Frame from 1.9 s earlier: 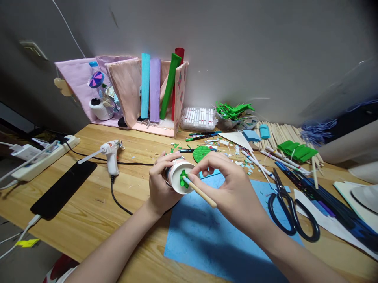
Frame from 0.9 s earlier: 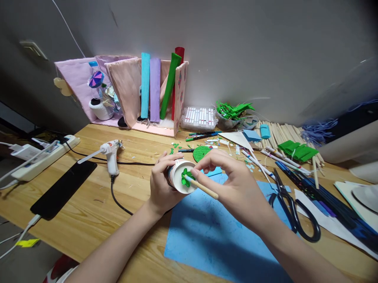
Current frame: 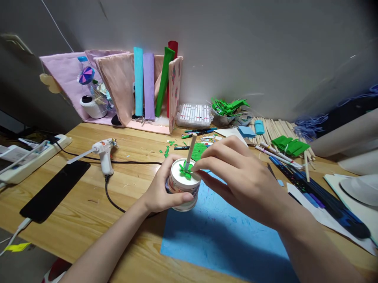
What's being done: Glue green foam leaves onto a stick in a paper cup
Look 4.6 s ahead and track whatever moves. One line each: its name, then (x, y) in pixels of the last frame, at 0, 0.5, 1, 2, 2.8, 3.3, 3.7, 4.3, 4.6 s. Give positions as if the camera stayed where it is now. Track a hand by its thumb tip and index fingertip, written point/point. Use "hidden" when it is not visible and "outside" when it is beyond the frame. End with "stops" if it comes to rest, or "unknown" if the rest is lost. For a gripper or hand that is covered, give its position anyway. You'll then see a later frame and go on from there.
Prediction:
patterned paper cup with stick and green leaves: (184, 184) (184, 195) (184, 196) (185, 194) (184, 171) (182, 173) (178, 174) stops
left hand: (194, 199)/(189, 166) (184, 205)/(195, 175) (184, 206)/(198, 181) (185, 207)/(196, 174) (199, 186)/(182, 158) (195, 185)/(179, 160) (196, 186)/(174, 161) stops
right hand: (199, 171)/(196, 174) (203, 175)/(195, 177) (202, 177)/(198, 181) (202, 173)/(198, 178) (200, 167)/(199, 166) (197, 172)/(199, 173) (194, 173)/(198, 178) stops

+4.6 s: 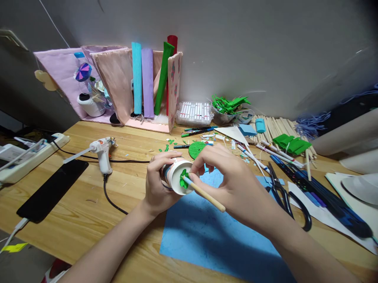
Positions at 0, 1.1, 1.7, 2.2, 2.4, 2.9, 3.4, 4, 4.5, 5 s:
patterned paper cup with stick and green leaves: (177, 175) (197, 193) (197, 186) (202, 180) (219, 180) (282, 180) (311, 175) (291, 183) (287, 221) (298, 223)
left hand: (197, 185)/(174, 163) (209, 220)/(202, 169) (209, 220)/(195, 153) (194, 176)/(200, 157) (195, 167)/(199, 165) (278, 130)/(276, 145) (261, 176)/(254, 182) (246, 158)/(234, 167) (240, 187)/(258, 174) (238, 198)/(251, 200)
right hand: (196, 175)/(198, 180) (194, 162)/(191, 167) (209, 164)/(196, 157) (195, 187)/(197, 161) (217, 186)/(216, 163) (279, 185)/(278, 166) (300, 179)/(313, 159) (300, 173)/(272, 172) (338, 237)/(252, 185) (340, 234)/(261, 197)

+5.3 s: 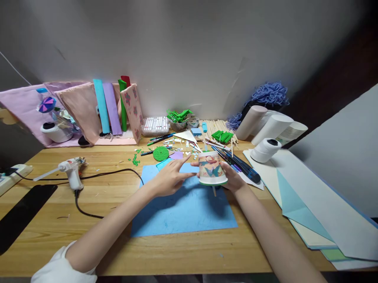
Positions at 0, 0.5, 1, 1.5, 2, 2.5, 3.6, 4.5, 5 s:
patterned paper cup with stick and green leaves: (211, 170) (209, 181) (216, 180) (226, 162) (214, 172) (214, 175) (218, 146) (203, 138) (204, 137)
left hand: (181, 180)/(195, 177) (176, 182)/(196, 178) (180, 186)/(200, 181) (167, 166)/(171, 164) (198, 169)/(198, 165) (194, 169)/(190, 170) (178, 108)/(174, 110) (176, 104)/(174, 104) (176, 106)/(174, 104)
right hand: (220, 162)/(199, 161) (219, 173)/(194, 174) (226, 169)/(197, 169) (238, 153)/(209, 152) (223, 161)/(200, 165) (222, 165)/(200, 169) (224, 139)/(207, 138) (208, 132)/(196, 132) (209, 131)/(196, 132)

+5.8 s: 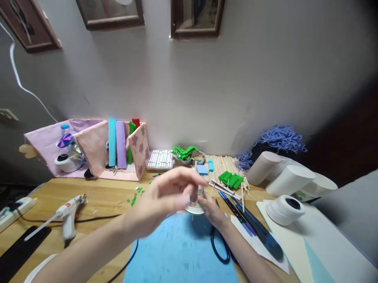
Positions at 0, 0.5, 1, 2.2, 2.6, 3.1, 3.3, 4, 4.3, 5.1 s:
patterned paper cup with stick and green leaves: (184, 203) (161, 216) (138, 219) (136, 226) (134, 227) (129, 228) (121, 224) outside outside (110, 218)
white hot glue gun: (70, 214) (70, 214) (70, 214) (70, 214) (70, 214) (70, 214) (70, 214) (70, 214) (78, 214) (159, 205)

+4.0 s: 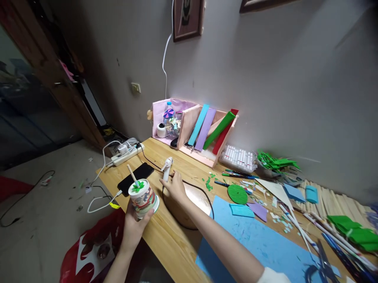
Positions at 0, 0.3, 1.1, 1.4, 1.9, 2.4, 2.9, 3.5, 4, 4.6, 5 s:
patterned paper cup with stick and green leaves: (144, 199) (146, 192) (203, 183) (202, 184) (203, 186) (204, 186) (204, 186) (204, 186) (199, 182) (204, 186) (203, 186)
white hot glue gun: (167, 167) (172, 166) (267, 201) (260, 203) (257, 204) (256, 204) (258, 204) (261, 205) (259, 198) (258, 200) (257, 201)
left hand: (152, 206)/(142, 195) (151, 199)/(143, 190) (208, 192)/(196, 179) (205, 193)/(195, 178) (206, 195)/(197, 178) (207, 195)/(198, 177) (206, 195)/(198, 178) (206, 196)/(198, 177) (193, 184)/(194, 179) (195, 184)/(200, 182) (195, 185)/(199, 182)
right hand: (162, 180)/(170, 172) (168, 171)/(168, 171) (257, 206)/(248, 209) (250, 209)/(241, 207) (247, 210)/(238, 210) (248, 211)/(241, 213) (249, 212)/(245, 217) (250, 212)/(244, 216) (250, 207)/(238, 200) (249, 209)/(240, 207) (248, 209)/(240, 208)

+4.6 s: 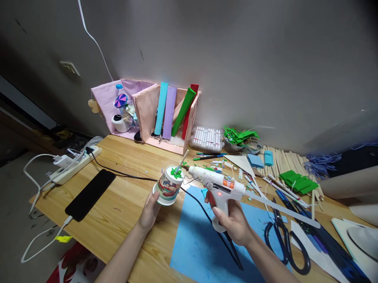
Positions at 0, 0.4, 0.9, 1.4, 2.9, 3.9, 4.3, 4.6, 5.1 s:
patterned paper cup with stick and green leaves: (169, 185) (169, 185) (168, 185) (167, 186) (165, 196) (164, 193) stops
left hand: (157, 189)/(166, 180) (157, 188)/(165, 180) (155, 187)/(164, 178) (154, 185)/(164, 180) (150, 187)/(164, 182) (149, 185)/(161, 180) stops
right hand: (211, 206)/(204, 203) (211, 205)/(205, 204) (212, 206)/(205, 204) (215, 209)/(206, 207) (231, 216)/(222, 222) (232, 213)/(219, 213) (231, 212)/(217, 215) (230, 211)/(216, 216) (231, 210)/(215, 212)

